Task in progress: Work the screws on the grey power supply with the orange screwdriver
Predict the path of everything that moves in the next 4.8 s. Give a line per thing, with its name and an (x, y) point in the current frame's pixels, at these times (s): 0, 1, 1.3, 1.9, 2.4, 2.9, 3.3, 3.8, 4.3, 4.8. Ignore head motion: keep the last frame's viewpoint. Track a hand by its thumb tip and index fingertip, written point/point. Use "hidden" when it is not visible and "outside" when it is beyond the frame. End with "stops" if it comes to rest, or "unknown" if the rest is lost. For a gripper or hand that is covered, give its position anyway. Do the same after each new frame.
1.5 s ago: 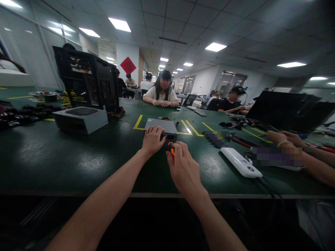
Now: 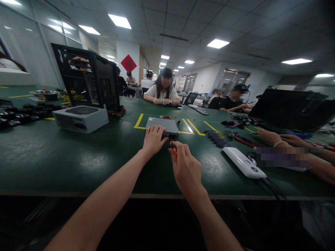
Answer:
orange and black screwdriver: (172, 145) (168, 145) (167, 152) (170, 148) (170, 146) (173, 147) (171, 148) (172, 147) (175, 154) (175, 146)
right hand: (170, 152)/(171, 146) (169, 160)/(162, 149) (164, 158)/(163, 150) (170, 161)/(170, 151) (170, 156)/(168, 149) (169, 155)/(170, 148) (167, 157)/(168, 151) (171, 157)/(169, 150) (165, 157)/(170, 155) (176, 154)/(175, 147)

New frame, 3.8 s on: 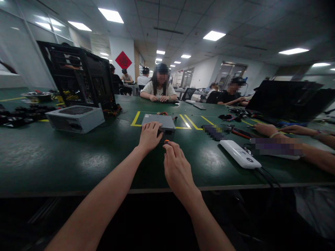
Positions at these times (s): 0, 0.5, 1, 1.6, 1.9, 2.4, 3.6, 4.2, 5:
orange and black screwdriver: (167, 142) (170, 149) (171, 141) (172, 144) (172, 145) (171, 145) (167, 142) (168, 146) (168, 145)
right hand: (167, 152)/(165, 145) (161, 152)/(166, 151) (172, 149)/(170, 143) (171, 150)/(171, 141) (169, 150)/(171, 143) (170, 151)/(170, 144) (167, 152)/(165, 145) stops

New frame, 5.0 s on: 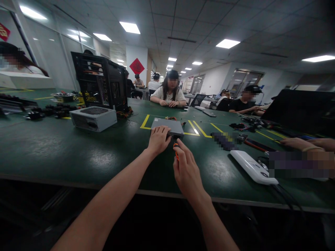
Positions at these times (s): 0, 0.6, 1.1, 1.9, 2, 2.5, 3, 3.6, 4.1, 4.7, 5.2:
orange and black screwdriver: (176, 150) (183, 151) (204, 154) (212, 160) (211, 159) (206, 160) (205, 161) (202, 162) (203, 161) (200, 162) (203, 160)
left hand: (170, 137)/(171, 130) (171, 136)/(171, 130) (170, 136)/(171, 131) (173, 149)/(174, 152) (173, 149)/(174, 152) (172, 149)/(173, 150) (171, 148)/(175, 149) (176, 138)/(178, 136) (177, 141)/(177, 139) (179, 142)/(179, 139) (177, 141)/(181, 143)
right hand: (177, 156)/(174, 148) (180, 154)/(185, 151) (204, 156)/(207, 152) (219, 162)/(219, 160) (218, 162)/(218, 160) (214, 162)/(214, 160) (211, 163)/(212, 160) (209, 164)/(209, 161) (207, 164)/(209, 160) (201, 167)/(205, 163) (204, 165)/(209, 160)

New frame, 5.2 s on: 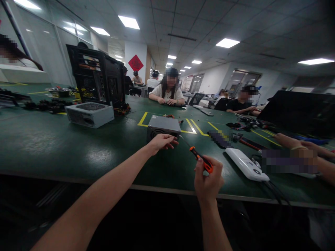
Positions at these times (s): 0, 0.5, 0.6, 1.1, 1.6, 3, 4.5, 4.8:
orange and black screwdriver: (198, 156) (195, 154) (194, 154) (192, 152) (184, 152) (186, 150) (180, 147) (186, 153)
left hand: (174, 138)/(177, 140) (174, 143)/(177, 144) (174, 143)/(177, 144) (174, 144)/(177, 144) (168, 132)/(172, 132) (163, 132)/(167, 130) (162, 134)/(168, 130) (163, 135)/(168, 129)
right hand: (199, 161)/(204, 157) (194, 157)/(197, 153) (193, 157)/(197, 153) (191, 157)/(194, 151) (184, 159)/(182, 150) (185, 153)/(186, 148) (181, 157)/(178, 149) (182, 159)/(183, 151)

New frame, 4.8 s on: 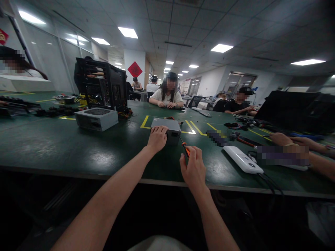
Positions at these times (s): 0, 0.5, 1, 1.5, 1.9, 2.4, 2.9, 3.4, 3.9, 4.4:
right hand: (184, 154)/(184, 147) (184, 153)/(185, 147) (187, 150)/(187, 145) (189, 148)/(189, 145) (188, 150)/(187, 146) (187, 152)/(185, 147) (185, 151)/(184, 143) (187, 150)/(184, 144) stops

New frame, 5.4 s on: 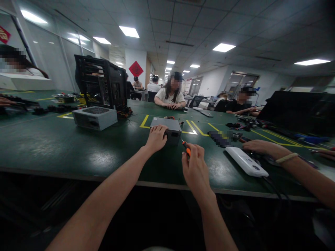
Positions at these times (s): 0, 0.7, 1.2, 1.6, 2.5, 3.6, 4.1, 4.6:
orange and black screwdriver: (187, 149) (187, 150) (186, 154) (184, 154) (181, 154) stops
right hand: (185, 152)/(185, 145) (187, 152)/(187, 151) (186, 149)/(184, 149) (183, 148)/(182, 148) (181, 149)/(178, 146) (182, 151)/(182, 150) (182, 151)/(179, 149) (182, 151)/(178, 148)

